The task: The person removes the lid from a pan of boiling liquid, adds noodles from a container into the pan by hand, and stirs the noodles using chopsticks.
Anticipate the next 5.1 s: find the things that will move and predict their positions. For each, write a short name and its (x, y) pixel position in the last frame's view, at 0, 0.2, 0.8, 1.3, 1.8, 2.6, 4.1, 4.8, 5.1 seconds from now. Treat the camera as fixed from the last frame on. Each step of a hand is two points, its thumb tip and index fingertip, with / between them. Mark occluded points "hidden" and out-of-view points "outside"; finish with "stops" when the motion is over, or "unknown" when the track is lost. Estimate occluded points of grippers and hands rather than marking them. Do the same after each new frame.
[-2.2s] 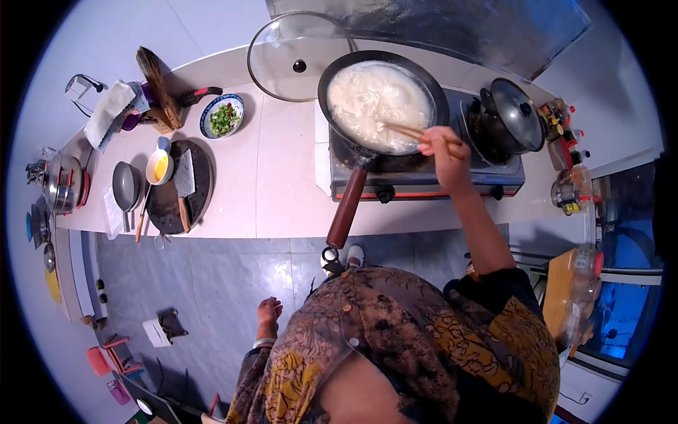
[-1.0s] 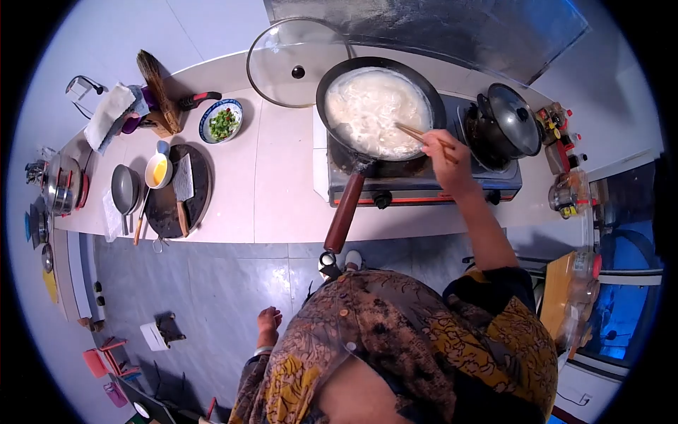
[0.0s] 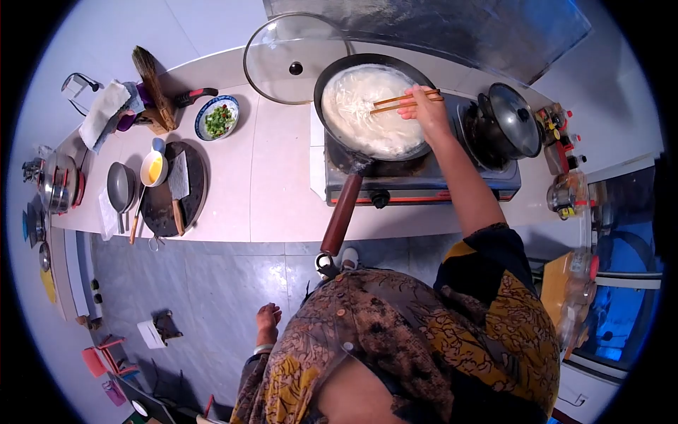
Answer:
pair of wooden chopsticks: (407, 102) (408, 104) (422, 114) (395, 131) (413, 127) (399, 111) (444, 118) (394, 114) (412, 124)
right hand: (415, 86)/(407, 94) (422, 88)/(412, 97) (453, 108)/(439, 111) (398, 128)/(394, 130) (421, 124)/(414, 124) (399, 113)/(393, 112) (472, 120)/(461, 119) (403, 106)/(395, 110) (414, 119)/(410, 121)

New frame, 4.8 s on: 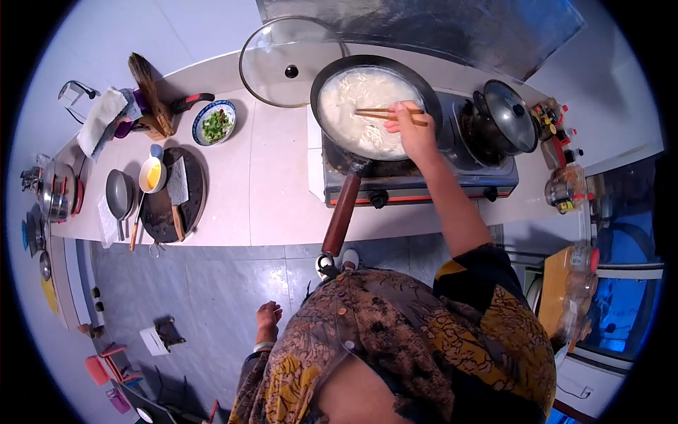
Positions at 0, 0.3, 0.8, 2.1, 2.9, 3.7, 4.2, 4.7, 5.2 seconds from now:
pair of wooden chopsticks: (390, 114) (410, 123) (412, 134) (393, 96) (401, 108) (443, 98) (233, 160) (211, 124) (231, 122)
left hand: (272, 301)/(274, 302) (271, 305)/(274, 306) (267, 300)/(270, 301) (271, 313)/(274, 313) (268, 306)/(272, 306) (258, 320)/(262, 320) (205, 313)/(208, 315) (211, 330)/(215, 333) (215, 319)/(218, 322)
right hand: (398, 106)/(391, 110) (410, 119)/(406, 120) (420, 131)/(412, 132) (380, 93)/(386, 96) (404, 107)/(397, 108) (474, 116)/(464, 108) (193, 190)/(193, 183) (187, 144)/(187, 138) (221, 143)/(220, 131)

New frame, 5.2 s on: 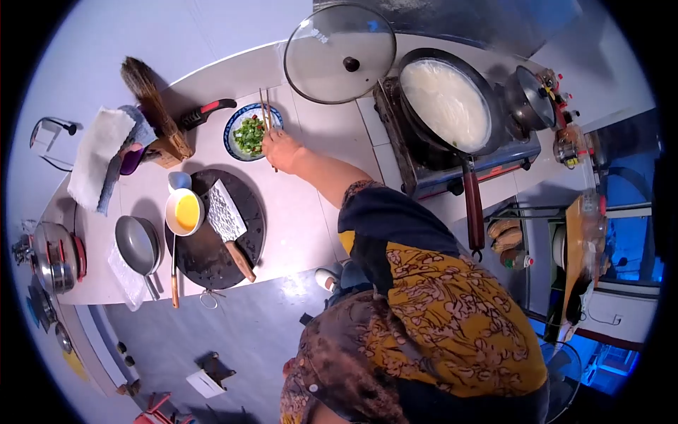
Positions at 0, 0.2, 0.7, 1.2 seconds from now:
left hand: (294, 348)/(298, 350) (291, 348)/(294, 350) (266, 337)/(269, 340) (259, 321)/(255, 322)
right hand: (275, 154)/(269, 141) (275, 154)/(267, 140) (365, 270)/(366, 266) (454, 390)/(446, 377)

